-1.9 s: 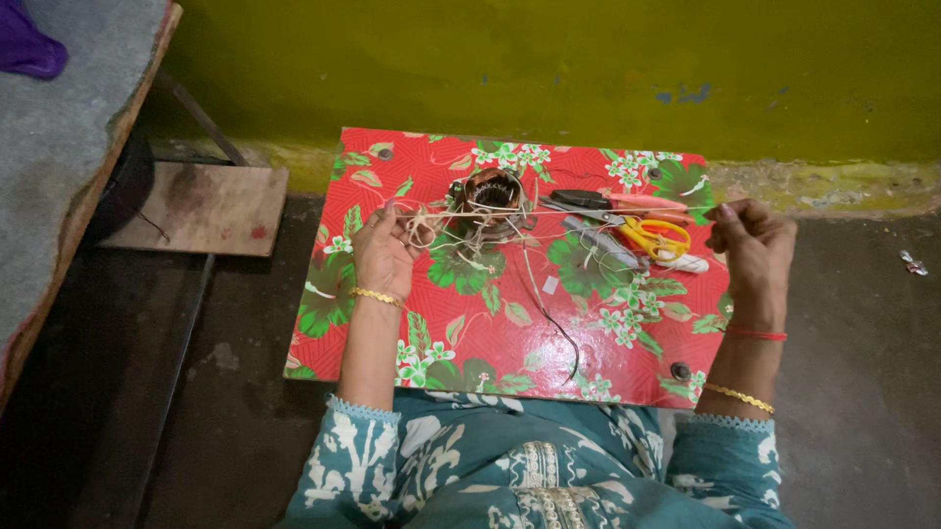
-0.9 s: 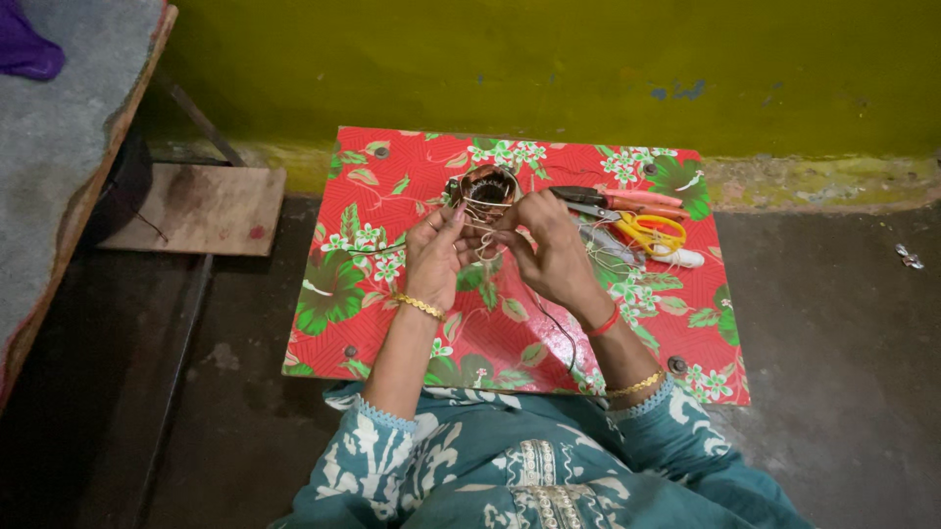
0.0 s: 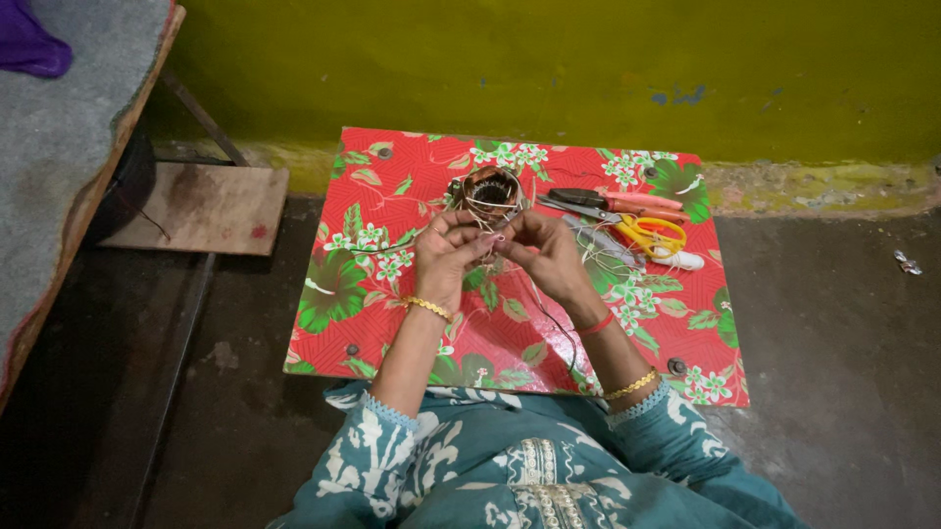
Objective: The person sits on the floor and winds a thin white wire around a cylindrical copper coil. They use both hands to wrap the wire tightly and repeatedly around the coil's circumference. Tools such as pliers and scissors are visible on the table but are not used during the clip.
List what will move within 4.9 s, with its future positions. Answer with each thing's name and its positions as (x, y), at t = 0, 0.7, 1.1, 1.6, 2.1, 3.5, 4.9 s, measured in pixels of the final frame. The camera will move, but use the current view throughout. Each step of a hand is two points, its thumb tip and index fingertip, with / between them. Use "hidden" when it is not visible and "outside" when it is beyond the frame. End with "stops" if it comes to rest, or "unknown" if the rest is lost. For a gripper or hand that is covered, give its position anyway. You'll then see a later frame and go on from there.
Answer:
thin white string: (491, 235) (503, 247) (499, 258) (504, 249) (501, 245) (511, 227) (505, 234)
left hand: (489, 237)/(472, 216) (494, 252)/(484, 220) (489, 250)/(482, 214) (490, 260)/(475, 207) (479, 267)/(493, 237) (496, 243)/(506, 228) (466, 254)/(465, 251)
right hand: (499, 244)/(504, 243) (523, 240)/(520, 241) (509, 258)/(508, 254) (522, 235)/(518, 241) (518, 219)/(517, 219) (522, 212)/(527, 208) (559, 196)/(563, 192)

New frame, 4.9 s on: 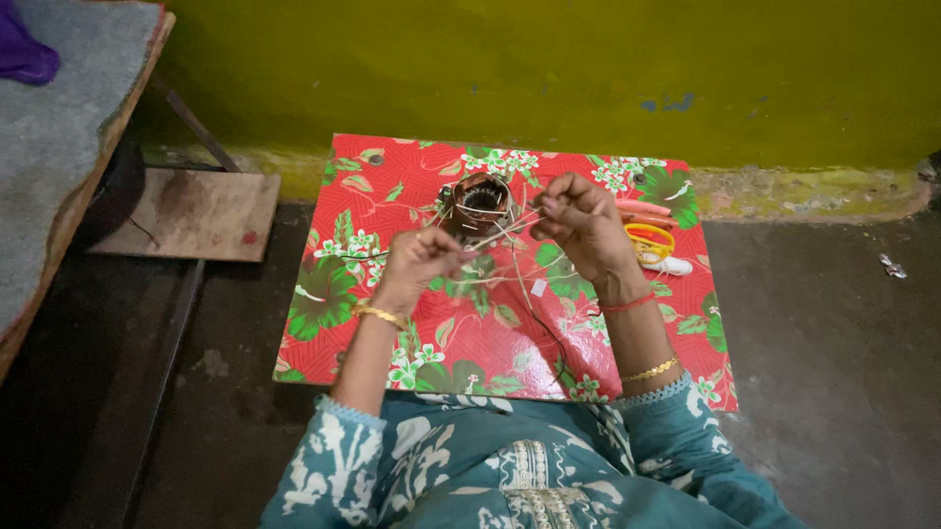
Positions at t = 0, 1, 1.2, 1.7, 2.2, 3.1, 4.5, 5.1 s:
thin white string: (497, 238) (495, 229) (509, 211) (505, 255) (493, 239) (548, 186) (513, 231) (538, 209)
left hand: (459, 258)/(458, 255) (310, 214)/(317, 229) (305, 214)/(308, 229) (447, 211)/(439, 222) (502, 203)/(494, 211) (359, 200)/(356, 211) (498, 208)/(488, 225) (469, 212)/(455, 231)
right hand: (550, 200)/(553, 197) (687, 166)/(683, 172) (728, 163)/(725, 168) (623, 194)/(636, 178) (506, 228)/(512, 242) (786, 146)/(764, 176) (559, 206)/(553, 188) (678, 166)/(675, 173)

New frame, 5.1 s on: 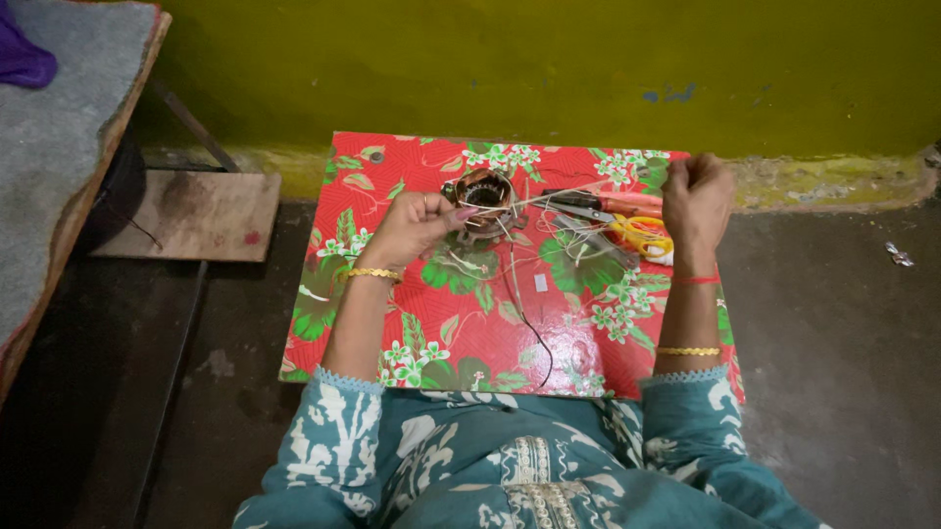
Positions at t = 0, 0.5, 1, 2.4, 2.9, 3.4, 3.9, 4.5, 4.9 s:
thin white string: (537, 206) (525, 210) (536, 227) (523, 223) (535, 212) (510, 236) (519, 220) (503, 224) (548, 210)
left hand: (467, 211)/(454, 230) (508, 205)/(499, 221) (486, 207)/(483, 217) (484, 209)/(473, 222) (483, 205)/(468, 220) (458, 176)/(461, 196) (435, 182)/(444, 198) (419, 177)/(427, 194) (373, 181)/(376, 199)
right hand: (676, 160)/(674, 167) (555, 201)/(554, 210) (616, 176)/(631, 150) (594, 166)/(616, 151) (628, 153)/(623, 167) (484, 272)/(498, 255) (559, 222)/(570, 219) (541, 227)/(545, 231) (774, 176)/(765, 182)

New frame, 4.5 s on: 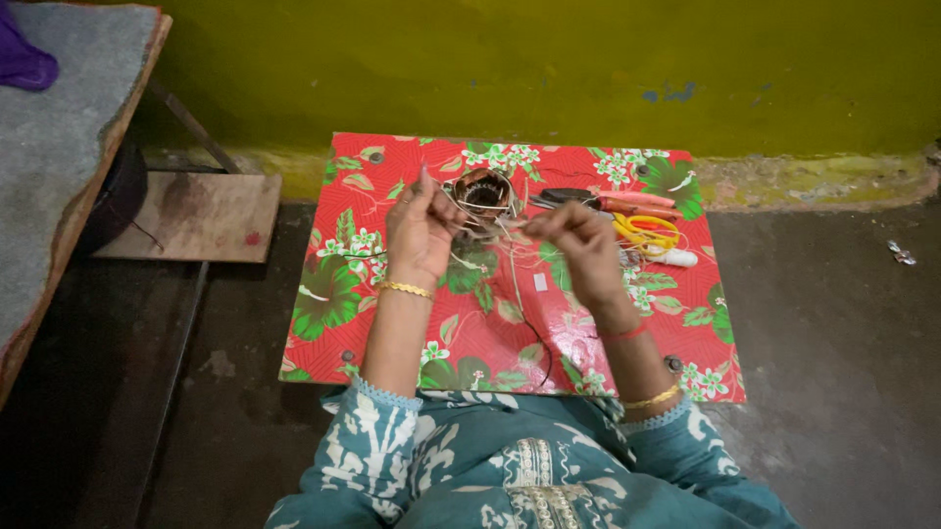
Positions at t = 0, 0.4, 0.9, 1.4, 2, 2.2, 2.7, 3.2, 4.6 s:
thin white string: (507, 223) (553, 209) (541, 220) (549, 211) (531, 230) (522, 230) (521, 232) (533, 230) (517, 246)
left hand: (422, 175)/(431, 192) (376, 179)/(379, 198) (511, 215)/(503, 230) (501, 230)/(501, 242) (502, 239)/(506, 247) (498, 234)/(507, 245) (503, 240)/(511, 247) (488, 221)/(497, 214) (479, 239)/(484, 231)
right hand: (545, 226)/(549, 231) (782, 176)/(773, 182) (550, 230)/(566, 187) (596, 172)/(597, 178) (520, 241)/(506, 234) (525, 240)/(525, 250) (522, 240)/(521, 240) (505, 261)/(495, 255) (494, 285)/(502, 287)

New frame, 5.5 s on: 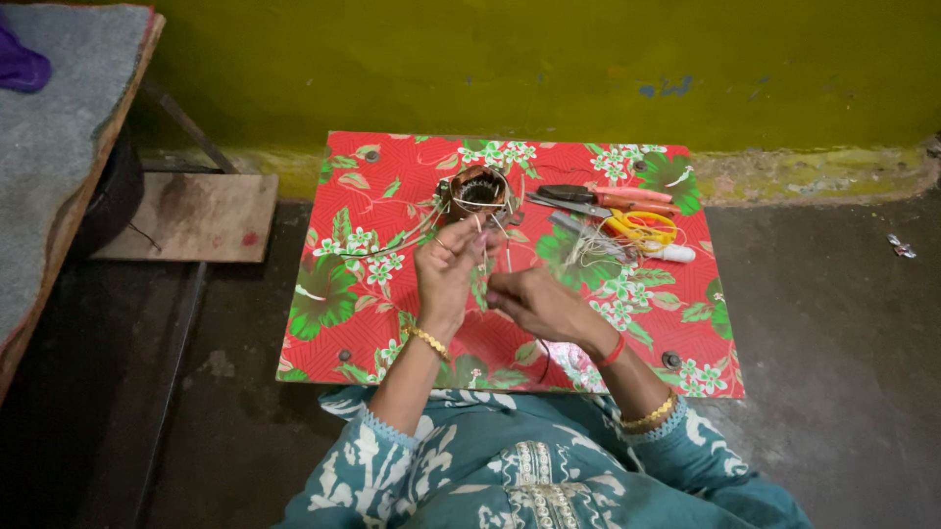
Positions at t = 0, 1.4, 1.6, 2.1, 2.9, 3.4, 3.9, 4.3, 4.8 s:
thin white string: (493, 250) (479, 219) (467, 216) (508, 244) (503, 246) (419, 223) (434, 237) (522, 233) (516, 225)
left hand: (482, 239)/(484, 218) (474, 228)/(485, 203) (470, 227)/(467, 193) (491, 250)/(517, 234) (481, 261)/(493, 252) (201, 225)/(212, 228) (284, 218)/(288, 210) (511, 276)/(504, 213) (463, 254)/(462, 246)
right hand: (491, 300)/(498, 301) (495, 254)/(483, 238) (494, 284)/(501, 280) (508, 233)/(505, 249) (520, 216)/(524, 238) (633, 230)/(627, 223) (591, 237)/(579, 212) (533, 233)/(519, 224) (593, 198)/(593, 204)

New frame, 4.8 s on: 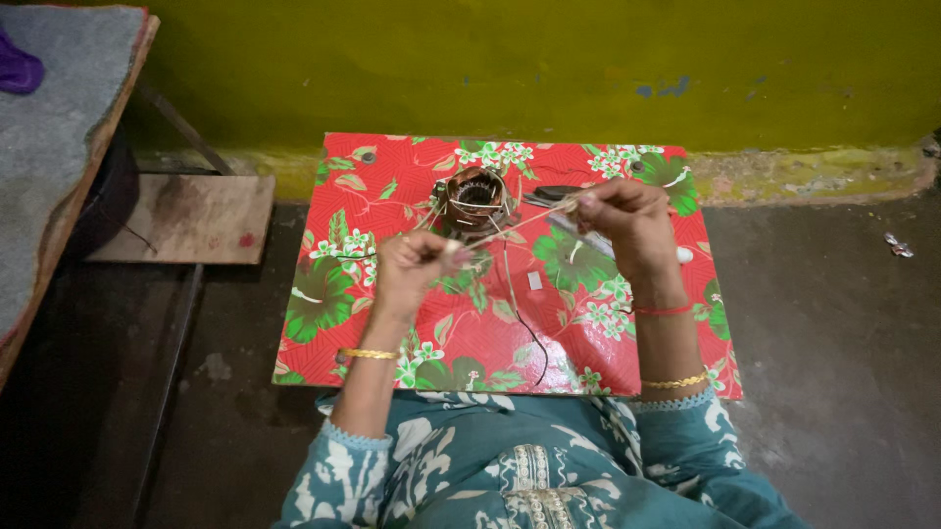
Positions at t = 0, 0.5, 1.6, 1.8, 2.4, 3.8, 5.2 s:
thin white string: (510, 226) (513, 220) (501, 213) (485, 210) (480, 237) (501, 251) (487, 256)
left hand: (457, 256)/(456, 247) (327, 255)/(317, 250) (453, 224)/(459, 213) (450, 226)/(460, 213) (436, 226)/(479, 209) (464, 236)/(510, 243) (458, 238)/(503, 255)
right hand: (586, 199)/(586, 205) (775, 178)/(763, 178) (655, 182)/(654, 185) (652, 188)/(677, 170) (497, 259)/(484, 263) (511, 206)/(516, 220) (507, 235)/(514, 245)

